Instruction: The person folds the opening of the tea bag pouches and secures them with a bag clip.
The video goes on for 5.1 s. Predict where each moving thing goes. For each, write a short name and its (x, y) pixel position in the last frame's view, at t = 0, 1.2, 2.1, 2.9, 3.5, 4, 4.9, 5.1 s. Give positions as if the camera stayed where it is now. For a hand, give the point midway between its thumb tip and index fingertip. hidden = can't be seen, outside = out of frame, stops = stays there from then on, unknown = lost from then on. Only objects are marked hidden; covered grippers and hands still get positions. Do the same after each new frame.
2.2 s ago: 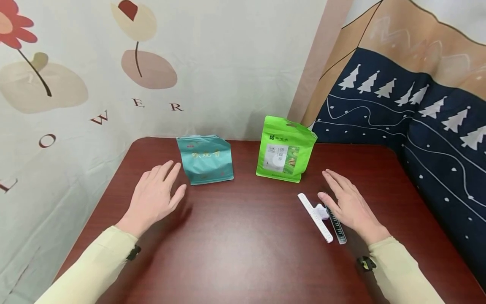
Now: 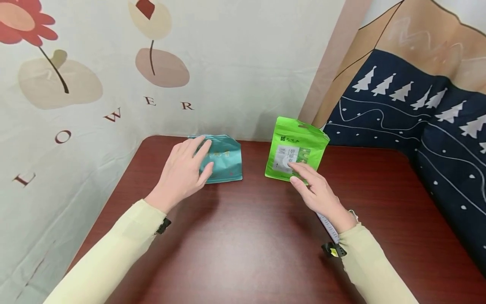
left hand: (203, 151) (210, 141) (213, 137) (214, 139) (214, 141) (214, 141) (217, 145) (217, 144)
right hand: (284, 172) (263, 166) (243, 156) (231, 152) (230, 154) stops

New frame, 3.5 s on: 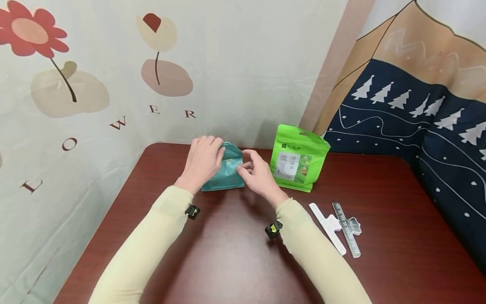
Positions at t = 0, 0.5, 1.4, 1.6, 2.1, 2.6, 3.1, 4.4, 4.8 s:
left hand: (216, 147) (216, 147) (219, 151) (219, 150) (218, 153) (218, 153) (218, 154) (224, 155) (224, 156)

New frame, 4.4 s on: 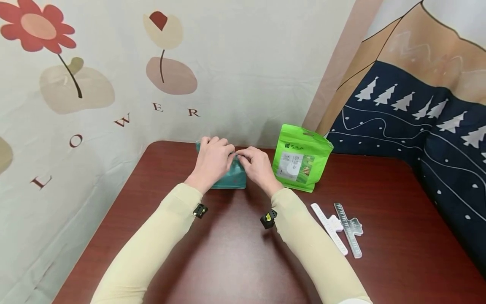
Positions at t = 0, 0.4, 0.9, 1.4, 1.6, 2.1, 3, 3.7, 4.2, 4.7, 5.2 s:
left hand: (228, 153) (227, 155) (227, 154) (224, 153) (219, 152) (218, 152) (216, 150) stops
right hand: (230, 156) (229, 156) (229, 156) (230, 156) (231, 156) (232, 157) (234, 157) (236, 158) (243, 163) (256, 172) (269, 177)

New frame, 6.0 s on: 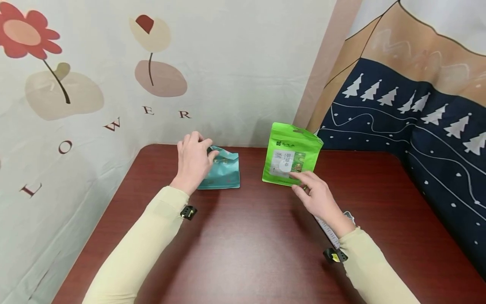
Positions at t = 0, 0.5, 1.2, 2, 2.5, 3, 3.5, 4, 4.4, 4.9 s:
white bag clip: (327, 231) (327, 231) (327, 231) (320, 219) (320, 219) (319, 217) (318, 215) (318, 213) (317, 213) (310, 205)
right hand: (286, 181) (297, 188) (313, 204) (320, 213) (323, 218) (320, 216) (317, 210) (314, 211) (314, 211) (309, 203)

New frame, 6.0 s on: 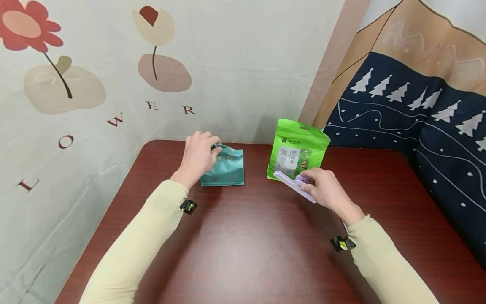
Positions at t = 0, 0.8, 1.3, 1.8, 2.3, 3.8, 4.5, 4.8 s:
white bag clip: (296, 185) (282, 171) (273, 166) (265, 161) (260, 158) (249, 156) stops
right hand: (294, 183) (280, 170) (271, 165) (262, 160) (257, 156) (248, 155) stops

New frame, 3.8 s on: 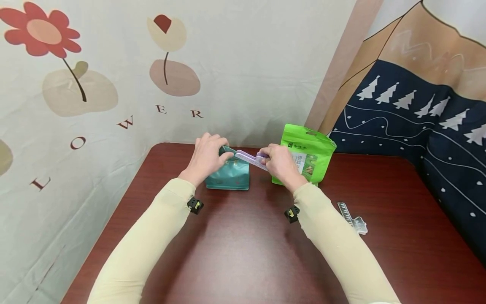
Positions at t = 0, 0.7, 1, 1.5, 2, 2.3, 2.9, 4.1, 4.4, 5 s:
white bag clip: (255, 160) (255, 160) (255, 160) (252, 158) (248, 157) (249, 157) (249, 157) (243, 155) stops
left hand: (224, 152) (222, 149) (222, 150) (222, 150) (222, 150) (222, 149) (218, 147) (214, 145) stops
right hand: (254, 159) (254, 157) (253, 157) (251, 156) (248, 154) (248, 154) (248, 153) (243, 152) stops

